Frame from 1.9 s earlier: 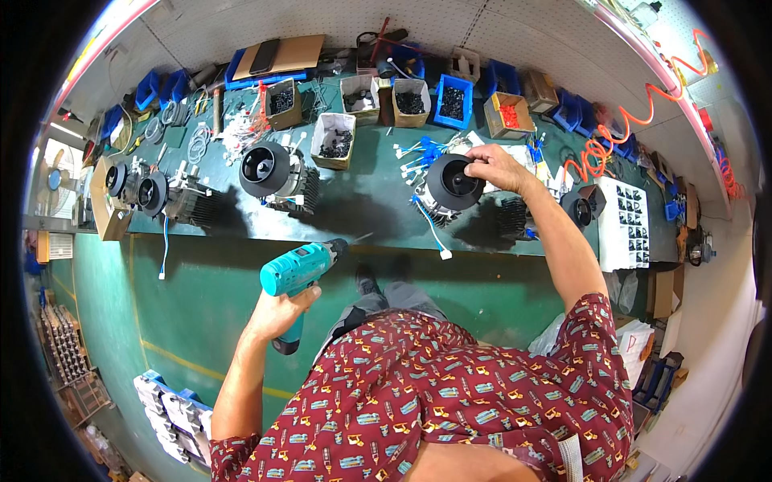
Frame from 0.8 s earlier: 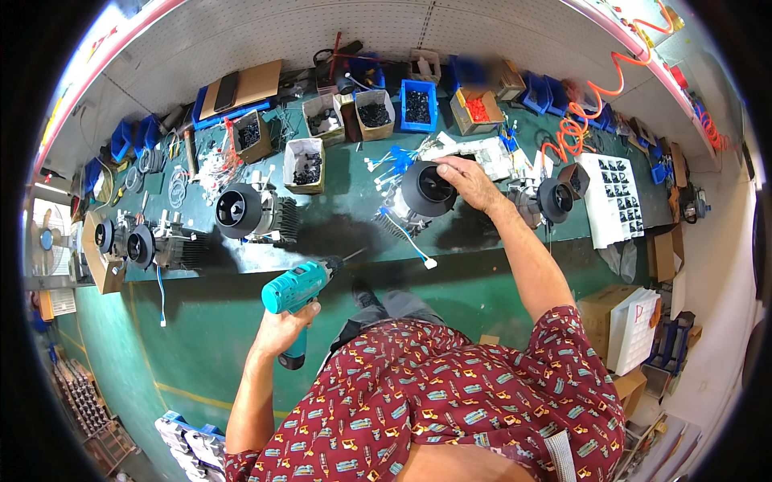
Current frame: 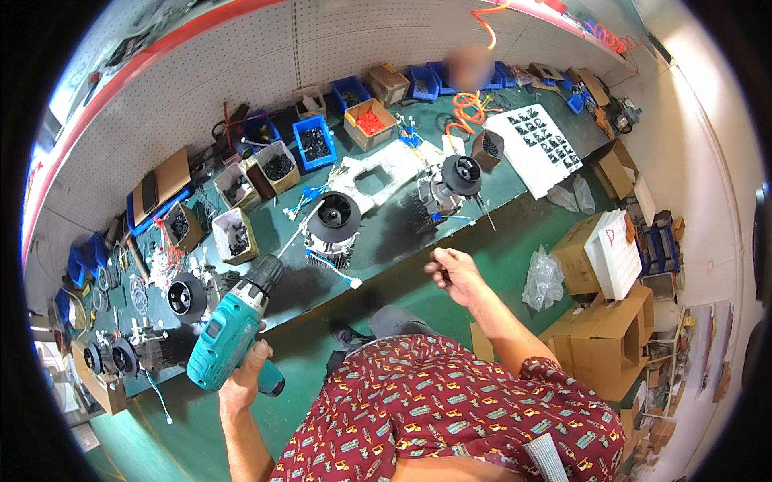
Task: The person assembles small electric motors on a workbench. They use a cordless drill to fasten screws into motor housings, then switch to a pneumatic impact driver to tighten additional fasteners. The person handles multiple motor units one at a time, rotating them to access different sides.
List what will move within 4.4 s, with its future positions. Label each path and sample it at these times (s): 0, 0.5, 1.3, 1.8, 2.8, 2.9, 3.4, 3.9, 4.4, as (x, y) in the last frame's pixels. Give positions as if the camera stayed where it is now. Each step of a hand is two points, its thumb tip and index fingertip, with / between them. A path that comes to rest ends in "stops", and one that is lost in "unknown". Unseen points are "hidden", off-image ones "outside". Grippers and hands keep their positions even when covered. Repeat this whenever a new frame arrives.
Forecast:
teal cordless drill: (229, 337) (351, 274) (427, 158) (444, 125) (465, 135) (465, 136) (475, 133) (473, 134) (474, 121)
motor unit with black fan: (450, 186) (450, 186) (450, 186) (450, 186) (434, 195) (436, 194) (437, 193) (437, 193) (441, 187)
left hand: (262, 346)/(252, 324) (389, 297)/(370, 273) (459, 176)/(424, 181) (465, 151)/(444, 142) (477, 155)/(468, 145) (478, 155)/(469, 147) (486, 154)/(480, 144) (486, 157)/(477, 145) (491, 147)/(476, 131)
right hand: (436, 250)/(435, 258) (484, 192)/(474, 188) (490, 154)/(476, 153) (443, 175)/(432, 170) (429, 201)/(419, 184) (429, 200)/(419, 185) (428, 200)/(418, 184) (427, 201)/(415, 185) (431, 198)/(422, 182)

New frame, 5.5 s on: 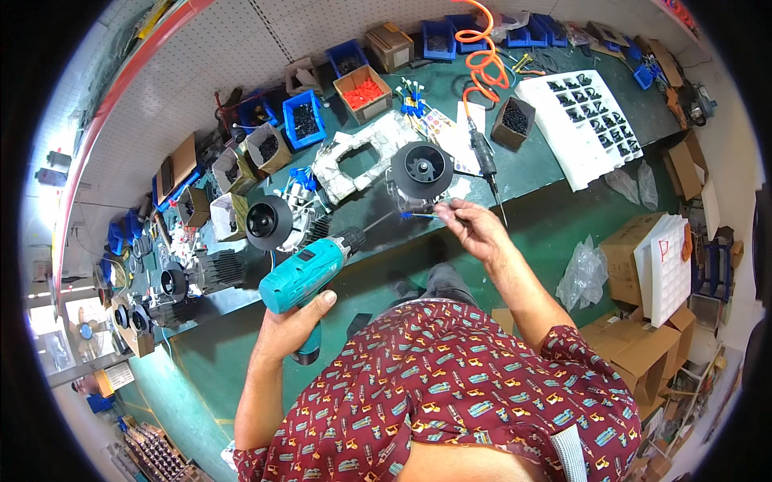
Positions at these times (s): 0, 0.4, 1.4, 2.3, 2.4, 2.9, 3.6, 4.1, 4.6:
teal cordless drill: (305, 276) (300, 282) (295, 293) (356, 193) (364, 184) (373, 182) stops
left hand: (332, 299)/(327, 269) (329, 304)/(323, 280) (320, 315)/(314, 290) (361, 239)/(374, 203) (360, 232)/(371, 194) (359, 230)/(374, 198) (382, 222)/(391, 182) (380, 226)/(390, 189) (380, 227)/(392, 188)
right hand: (457, 209)/(449, 202) (429, 222)/(418, 221) (402, 216)/(394, 221) (421, 194)/(435, 166) (424, 195)/(435, 169) (421, 199)/(430, 169) (462, 200)/(458, 191) (466, 207)/(458, 201) (453, 191)/(451, 187)

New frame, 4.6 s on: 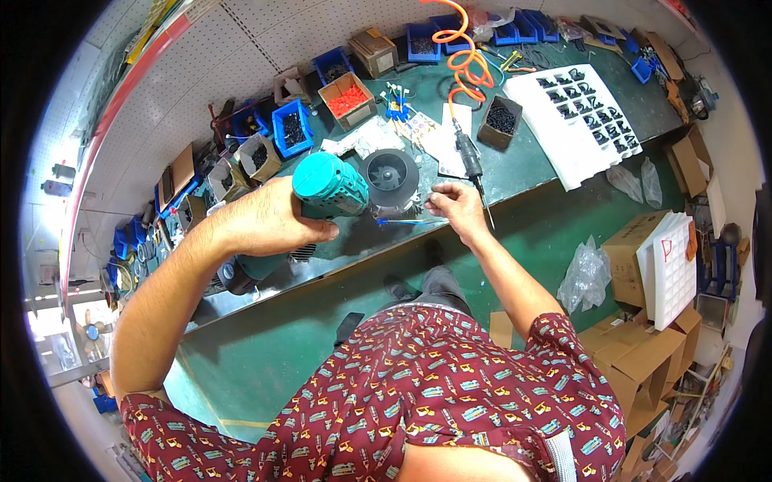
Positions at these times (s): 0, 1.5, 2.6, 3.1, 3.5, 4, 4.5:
teal cordless drill: (329, 187) (330, 212) (351, 200) (348, 200) (385, 159) (394, 166) (342, 155)
motor unit with black fan: (391, 186) (396, 181) (396, 173) (392, 171) (401, 197) (406, 198) (406, 190)
left hand: (336, 236)/(350, 197) (341, 258)/(357, 218) (361, 235)/(375, 202) (355, 234)/(366, 201) (369, 202)/(398, 170) (377, 201)/(396, 180) (355, 197)/(352, 171)
right hand: (433, 195)/(431, 191) (394, 219)/(414, 176) (393, 216)/(412, 176) (392, 215)/(416, 176) (394, 219)/(415, 179) stops

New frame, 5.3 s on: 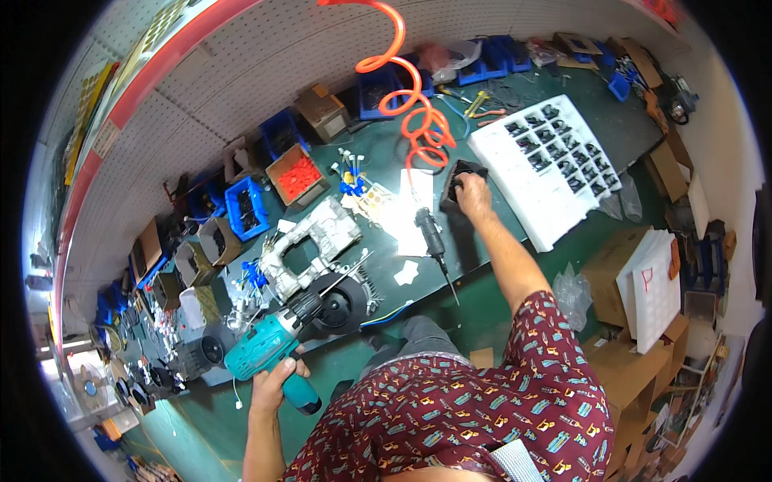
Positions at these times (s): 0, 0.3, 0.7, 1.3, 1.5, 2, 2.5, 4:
teal cordless drill: (265, 346) (268, 350) (266, 349) (252, 371) (252, 376) (250, 383) (255, 375) (255, 304)
small black screw: hidden hidden hidden (325, 238) (316, 241) (300, 256) (310, 276) hidden
left hand: (290, 361)/(293, 343) (292, 362)/(297, 347) (291, 362)/(289, 339) (276, 383)/(272, 359) (275, 387)/(270, 365) (271, 393)/(262, 369) (275, 390)/(265, 372) (262, 347)/(261, 316)
right hand: (458, 188)/(459, 181) (461, 183)/(460, 180) (445, 183)/(445, 167) (325, 237)/(323, 226) (315, 240)/(315, 233) (295, 249)/(298, 246) (308, 273)/(309, 271) (353, 318)/(357, 262)

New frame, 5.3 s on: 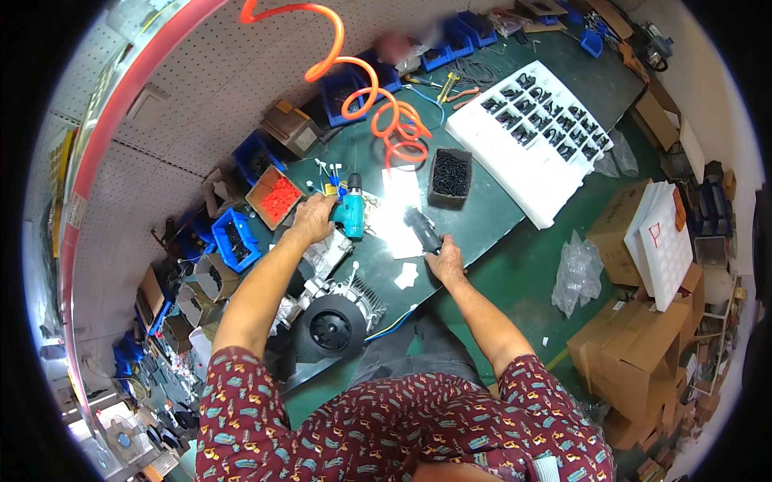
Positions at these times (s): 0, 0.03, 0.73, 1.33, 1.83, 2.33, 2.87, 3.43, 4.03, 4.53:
black pneumatic driver with orange hose: (423, 230) (421, 229) (323, 225) (211, 299) (217, 306) (254, 308) (263, 303) (226, 373) (254, 396) (259, 402)
left hand: (327, 226)/(330, 201) (328, 225)/(331, 199) (357, 238)/(346, 201) (221, 275)/(205, 261) (223, 280)/(209, 272) (284, 291)/(260, 270) (293, 285)/(273, 279) (243, 357)/(224, 350) (270, 377)/(249, 371) (282, 381)/(262, 373)
right hand: (425, 254)/(439, 238) (425, 251)/(440, 238) (352, 277)/(355, 245) (359, 325)/(361, 276) (350, 328)/(352, 281) stops

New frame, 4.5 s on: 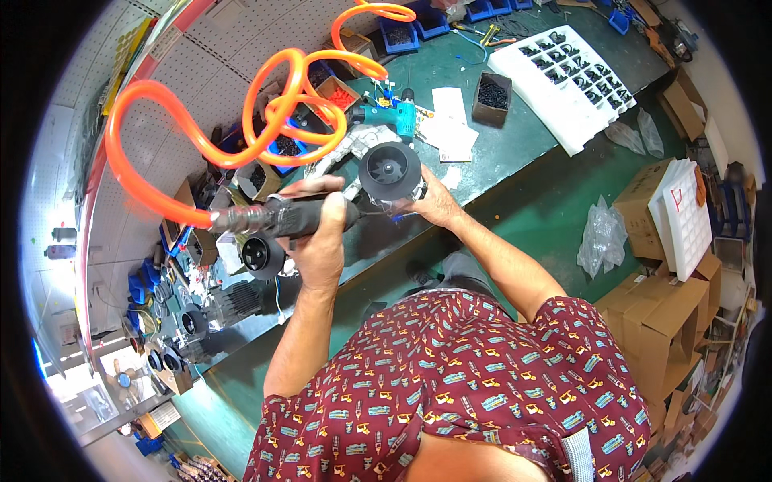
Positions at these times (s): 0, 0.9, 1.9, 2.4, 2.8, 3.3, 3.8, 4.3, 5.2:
motor unit with black fan: (391, 178) (391, 186) (396, 187) (395, 188) (376, 178) (401, 190) (398, 193) (403, 184) (411, 175)
black pneumatic driver with orange hose: (306, 217) (349, 203) (376, 178) (393, 181) (379, 192) (395, 154) (396, 157) (334, 146) (276, 186)
left hand: (338, 197)/(321, 182) (387, 195)/(372, 183) (412, 164)/(391, 147) (429, 169)/(407, 147) (427, 179)/(420, 157) (435, 152)/(422, 131) (433, 155)/(425, 146) (387, 140)/(372, 116) (306, 165)/(293, 160)

